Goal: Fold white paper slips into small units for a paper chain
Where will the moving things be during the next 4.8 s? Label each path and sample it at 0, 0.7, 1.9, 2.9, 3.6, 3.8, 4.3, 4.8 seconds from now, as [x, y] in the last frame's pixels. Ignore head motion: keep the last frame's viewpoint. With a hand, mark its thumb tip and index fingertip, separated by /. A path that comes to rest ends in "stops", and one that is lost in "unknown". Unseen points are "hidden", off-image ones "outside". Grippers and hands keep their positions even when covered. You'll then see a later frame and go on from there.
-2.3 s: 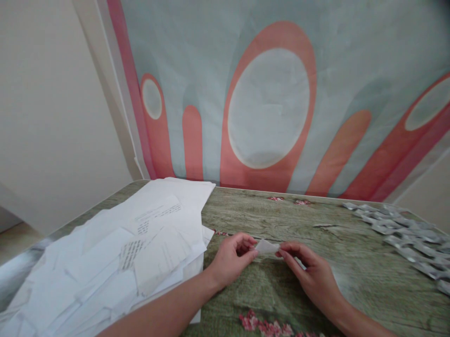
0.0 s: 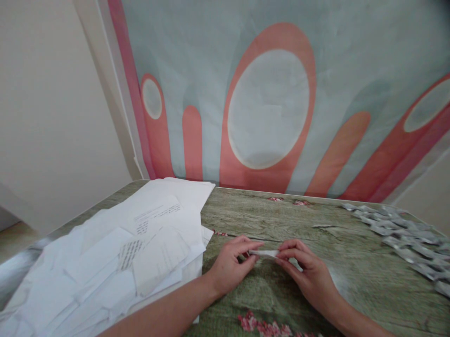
small folded white paper slip: [266, 253] [269, 252] [267, 254] [261, 261] [258, 262] [259, 263] [265, 254] [265, 254]
left hand: [256, 258]/[268, 247] [255, 255]/[265, 252] [259, 257]/[264, 255] [264, 266]/[259, 274] [263, 267]/[254, 275] [263, 269]/[255, 276] [254, 242]/[258, 260] [257, 247]/[263, 270]
right hand: [279, 260]/[277, 262] [279, 258]/[283, 252] [281, 258]/[281, 249] [276, 256]/[272, 272] [272, 269]/[271, 282] [271, 271]/[273, 281] [278, 260]/[280, 270] [276, 259]/[279, 271]

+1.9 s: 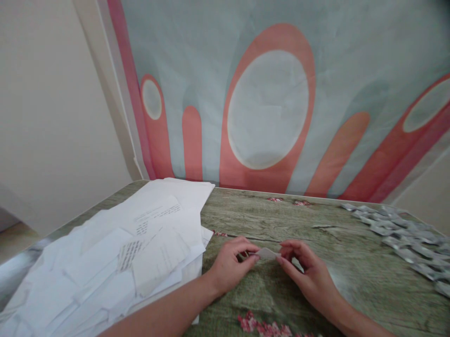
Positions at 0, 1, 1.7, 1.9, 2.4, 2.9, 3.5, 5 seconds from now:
small folded white paper slip: [266, 255] [261, 262] [258, 263] [258, 264] [265, 254] stops
left hand: [258, 257]/[264, 255] [264, 266]/[258, 274] [263, 267]/[254, 276] [263, 270]/[254, 277] [254, 243]/[258, 261] [256, 247]/[263, 271] [260, 254]/[259, 274] [259, 256]/[256, 268]
right hand: [281, 258]/[281, 250] [276, 256]/[272, 272] [271, 269]/[271, 282] [271, 271]/[273, 282] [278, 260]/[280, 271] stops

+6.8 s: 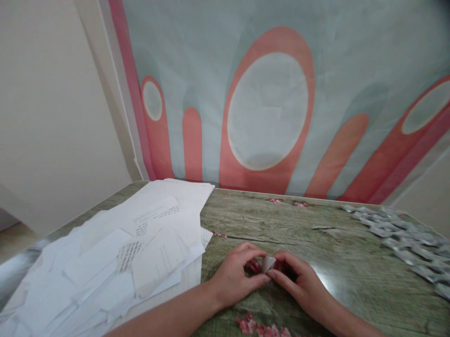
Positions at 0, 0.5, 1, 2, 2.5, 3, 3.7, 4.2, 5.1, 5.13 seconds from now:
small folded white paper slip: [268, 264] [265, 268] [264, 271] stops
left hand: [269, 281]/[272, 259] [262, 271]/[273, 259] [259, 274]/[268, 264] [263, 279]/[262, 276] [262, 271]/[261, 273] [258, 270]/[259, 270] [257, 267]/[257, 270] [256, 269]/[255, 268] [257, 272]/[258, 262] [258, 273]/[260, 261]
right hand: [270, 272]/[270, 272] [275, 269]/[265, 263] [277, 272]/[262, 267] [275, 277]/[266, 275] [272, 271]/[269, 275] [272, 268]/[275, 275] stops

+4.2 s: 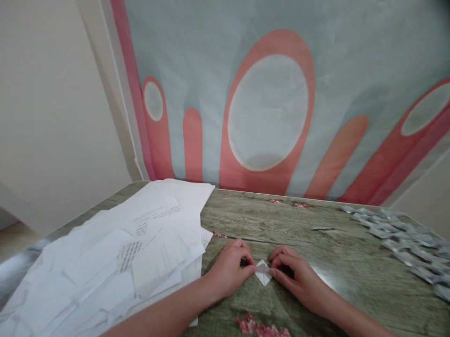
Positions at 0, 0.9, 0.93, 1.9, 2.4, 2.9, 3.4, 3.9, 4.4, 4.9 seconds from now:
left hand: [256, 269]/[255, 269] [257, 272]/[259, 263] [258, 273]/[260, 262] [266, 291]/[266, 270] [265, 291]/[263, 269] [261, 294]/[258, 277] [250, 279]/[251, 280] [262, 279]/[263, 277] [258, 293]/[264, 276] [258, 292]/[263, 277]
right hand: [273, 271]/[275, 277] [272, 267]/[274, 275] [272, 267]/[274, 274] [272, 269]/[274, 274] [271, 269]/[274, 274] [271, 270]/[274, 274] [271, 271]/[273, 275] [270, 270]/[273, 274] [272, 267]/[273, 272] [282, 282]/[264, 279]

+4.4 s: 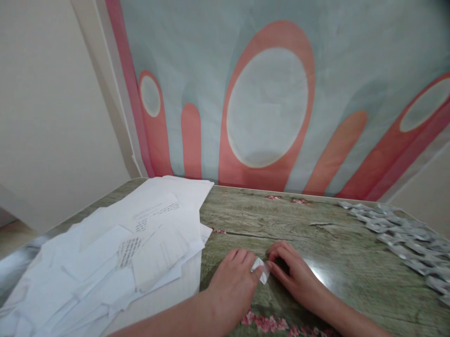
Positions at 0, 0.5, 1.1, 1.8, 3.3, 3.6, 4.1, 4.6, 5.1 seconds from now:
small folded white paper slip: [261, 271] [260, 270] [261, 270] [263, 272] [259, 268] [259, 271] [263, 271] [272, 268] [270, 272]
left hand: [256, 286]/[263, 270] [256, 285]/[262, 271] [254, 284]/[253, 277] [260, 280]/[267, 270] [256, 268]/[255, 257] [255, 268]/[254, 260] [259, 265]/[257, 263] [264, 265]/[261, 265] [269, 280]/[268, 272]
right hand: [271, 261]/[272, 266] [280, 276]/[262, 273] [274, 274]/[265, 273] [274, 275]/[266, 275] [274, 263]/[266, 263] [273, 264]/[267, 264] [271, 269]/[266, 267] [270, 274]/[270, 276] [280, 274]/[271, 275]

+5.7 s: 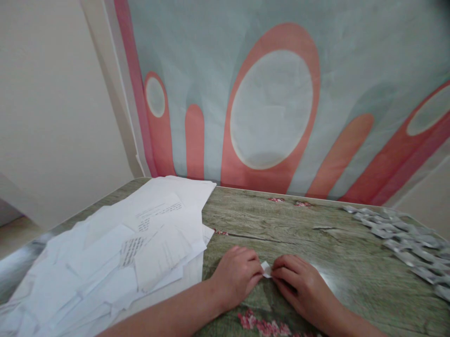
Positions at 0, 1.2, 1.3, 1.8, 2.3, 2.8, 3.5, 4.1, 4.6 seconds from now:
left hand: [263, 277]/[264, 277] [261, 266]/[257, 266] [261, 266]/[257, 265] [261, 269]/[267, 261] [265, 277]/[266, 270] [262, 271]/[259, 275] [262, 283]/[260, 285] stops
right hand: [277, 279]/[271, 282] [273, 266]/[277, 275] [273, 266]/[278, 274] [273, 268]/[275, 272] [274, 271]/[269, 271] [275, 278]/[265, 278] [276, 290]/[265, 280] [279, 292]/[265, 279] [286, 293]/[268, 277]

